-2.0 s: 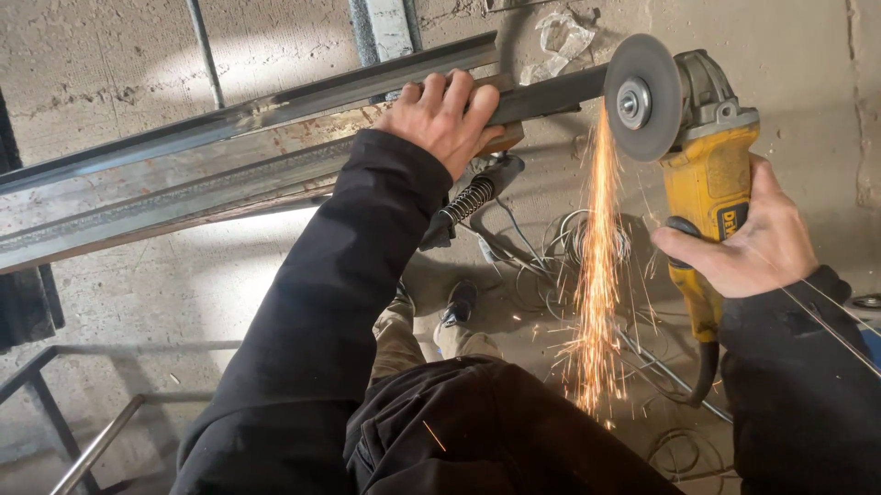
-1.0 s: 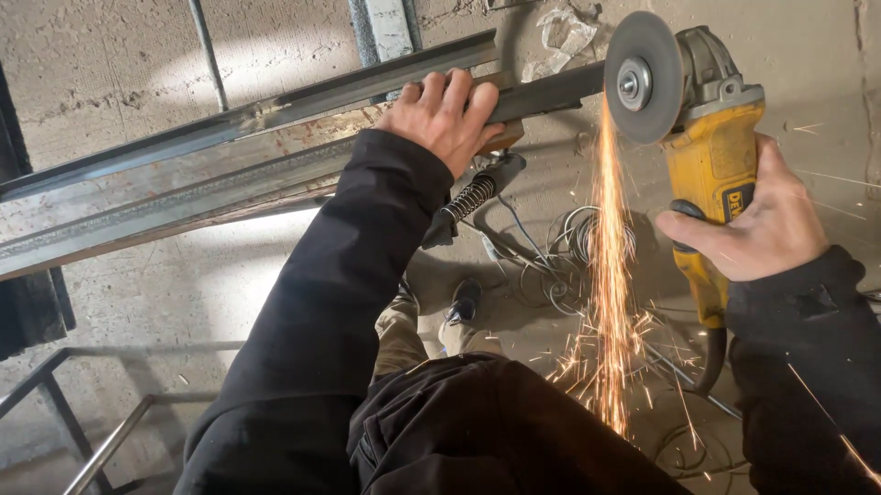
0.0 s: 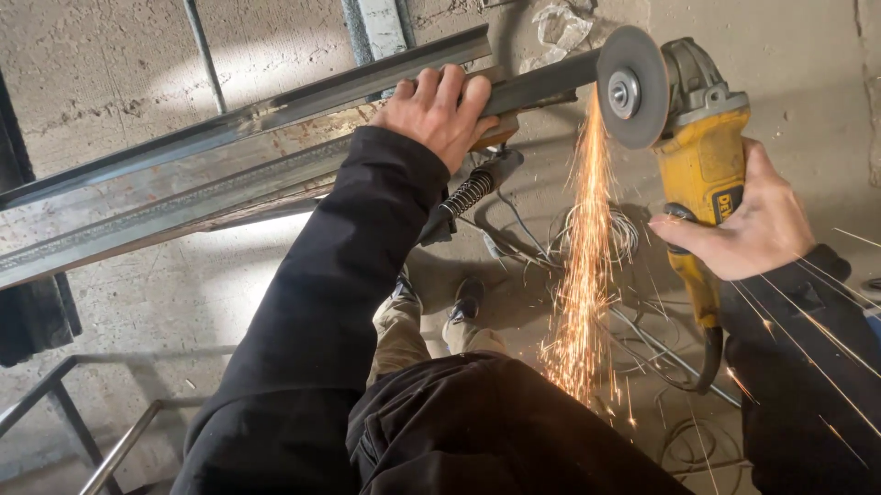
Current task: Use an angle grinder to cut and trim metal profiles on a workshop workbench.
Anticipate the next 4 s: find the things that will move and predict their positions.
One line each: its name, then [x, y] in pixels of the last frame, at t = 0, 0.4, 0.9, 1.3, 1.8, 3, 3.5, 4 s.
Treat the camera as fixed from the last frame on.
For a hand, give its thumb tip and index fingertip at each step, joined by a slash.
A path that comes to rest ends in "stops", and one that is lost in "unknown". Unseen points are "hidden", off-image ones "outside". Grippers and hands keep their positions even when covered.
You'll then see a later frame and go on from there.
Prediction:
yellow angle grinder: [701, 159] [702, 145] [698, 158] [700, 159] [700, 151] [686, 171] [690, 163] [696, 153]

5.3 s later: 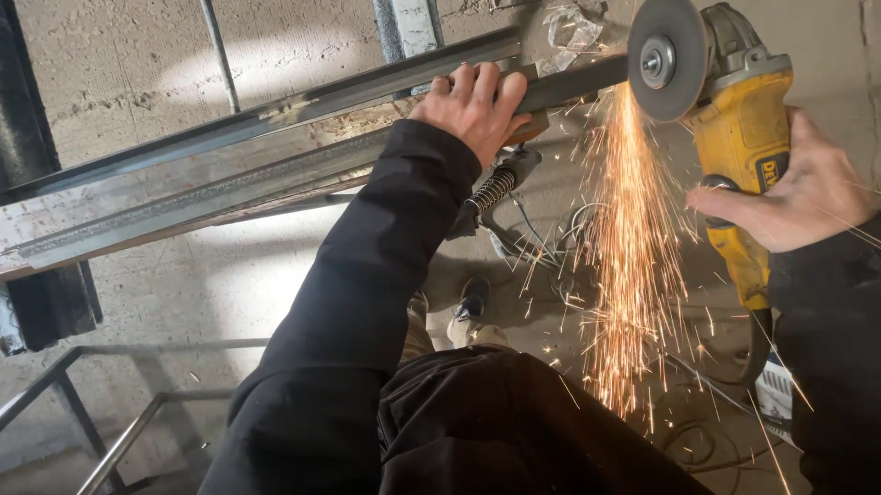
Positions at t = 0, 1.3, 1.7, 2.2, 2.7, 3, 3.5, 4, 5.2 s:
yellow angle grinder: [738, 124] [777, 307] [861, 211] [869, 128] [855, 152] [845, 149] [841, 107] [869, 126] outside
long grey steel angle profile: [336, 157] [294, 113] [320, 97] [304, 98] [311, 83] [309, 84] [296, 79] [260, 140] [304, 145]
left hand: [526, 114]/[506, 81] [497, 106]/[479, 71] [501, 102]/[491, 55] [450, 89]/[417, 56] [464, 105]/[447, 60] [458, 119]/[447, 69] [432, 96]/[450, 61] [408, 117]/[443, 84] [463, 112]/[475, 63]
right hand: [699, 203]/[745, 130] [752, 366]/[745, 345] [835, 278]/[857, 233] [855, 200]/[878, 133] [847, 220]/[865, 155] [852, 223]/[857, 142] [850, 185]/[852, 100] [872, 205]/[879, 123] outside

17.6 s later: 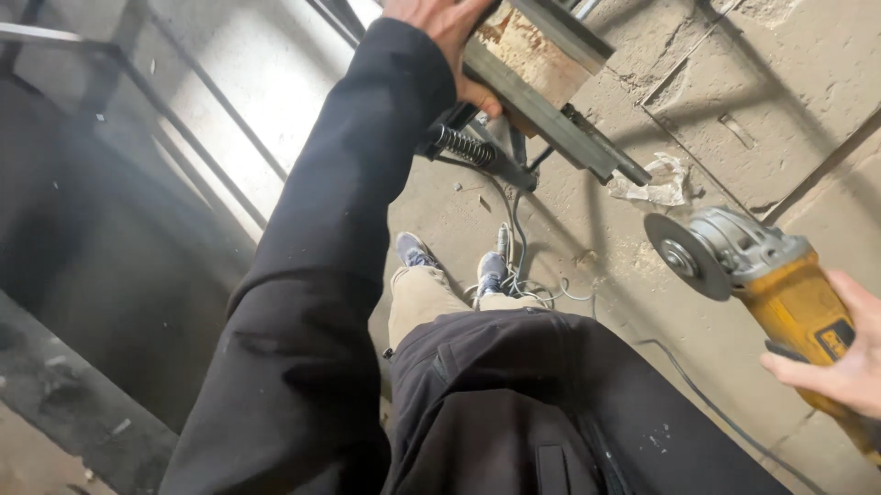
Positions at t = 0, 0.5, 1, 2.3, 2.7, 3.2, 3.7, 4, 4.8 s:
yellow angle grinder: [790, 294] [694, 405] [639, 436] [738, 281] [736, 279] [742, 283] [728, 277] [728, 277] [735, 290]
long grey steel angle profile: hidden [406, 11] [462, 37] [443, 9] [437, 4] [437, 6] stops
right hand: [764, 359]/[786, 285] [648, 435]/[698, 400] [590, 453]/[631, 438] [719, 351]/[801, 270] [718, 348]/[797, 268] [721, 355]/[799, 271] [709, 346]/[789, 267] [711, 351]/[788, 268] [718, 360]/[790, 285]

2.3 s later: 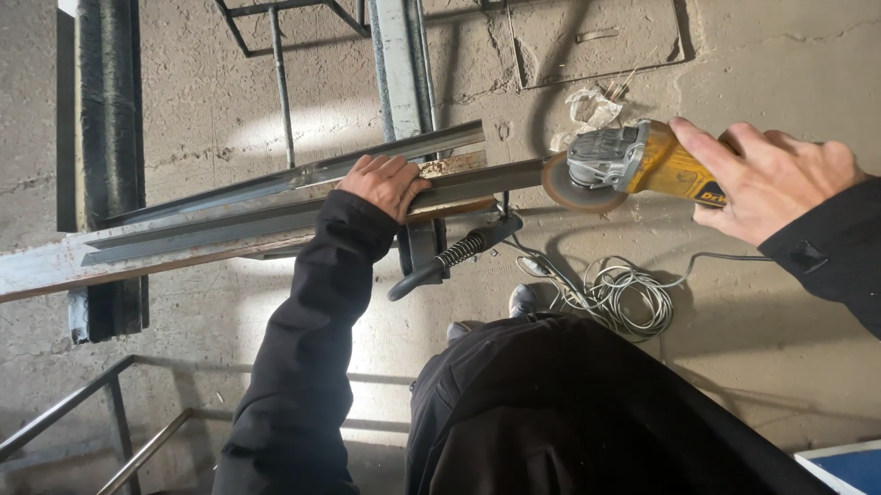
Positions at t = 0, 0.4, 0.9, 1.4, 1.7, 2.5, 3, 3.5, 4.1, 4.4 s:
yellow angle grinder: [658, 162] [655, 163] [662, 161] [650, 165] [651, 164] [669, 163] [690, 185] [670, 183] [706, 206] [694, 204]
long grey steel angle profile: [317, 214] [311, 216] [312, 217] [312, 218] [313, 218] [316, 217] [318, 228] [318, 228] [347, 216] [350, 216]
left hand: [427, 184]/[411, 178] [426, 185]/[412, 177] [424, 185]/[409, 180] [424, 185]/[411, 180] [425, 187]/[411, 181] [422, 189]/[406, 185] [426, 199]/[406, 194] [428, 201]/[409, 196] [462, 188]/[444, 184] [469, 179]/[452, 172]
right hand: [703, 215]/[683, 122] [700, 213]/[679, 123] [708, 215]/[683, 124] [695, 216]/[675, 125] [701, 217]/[677, 124] [717, 214]/[694, 129] [735, 229]/[714, 153] [718, 222]/[690, 150] [691, 276]/[716, 210] [669, 264]/[700, 201]

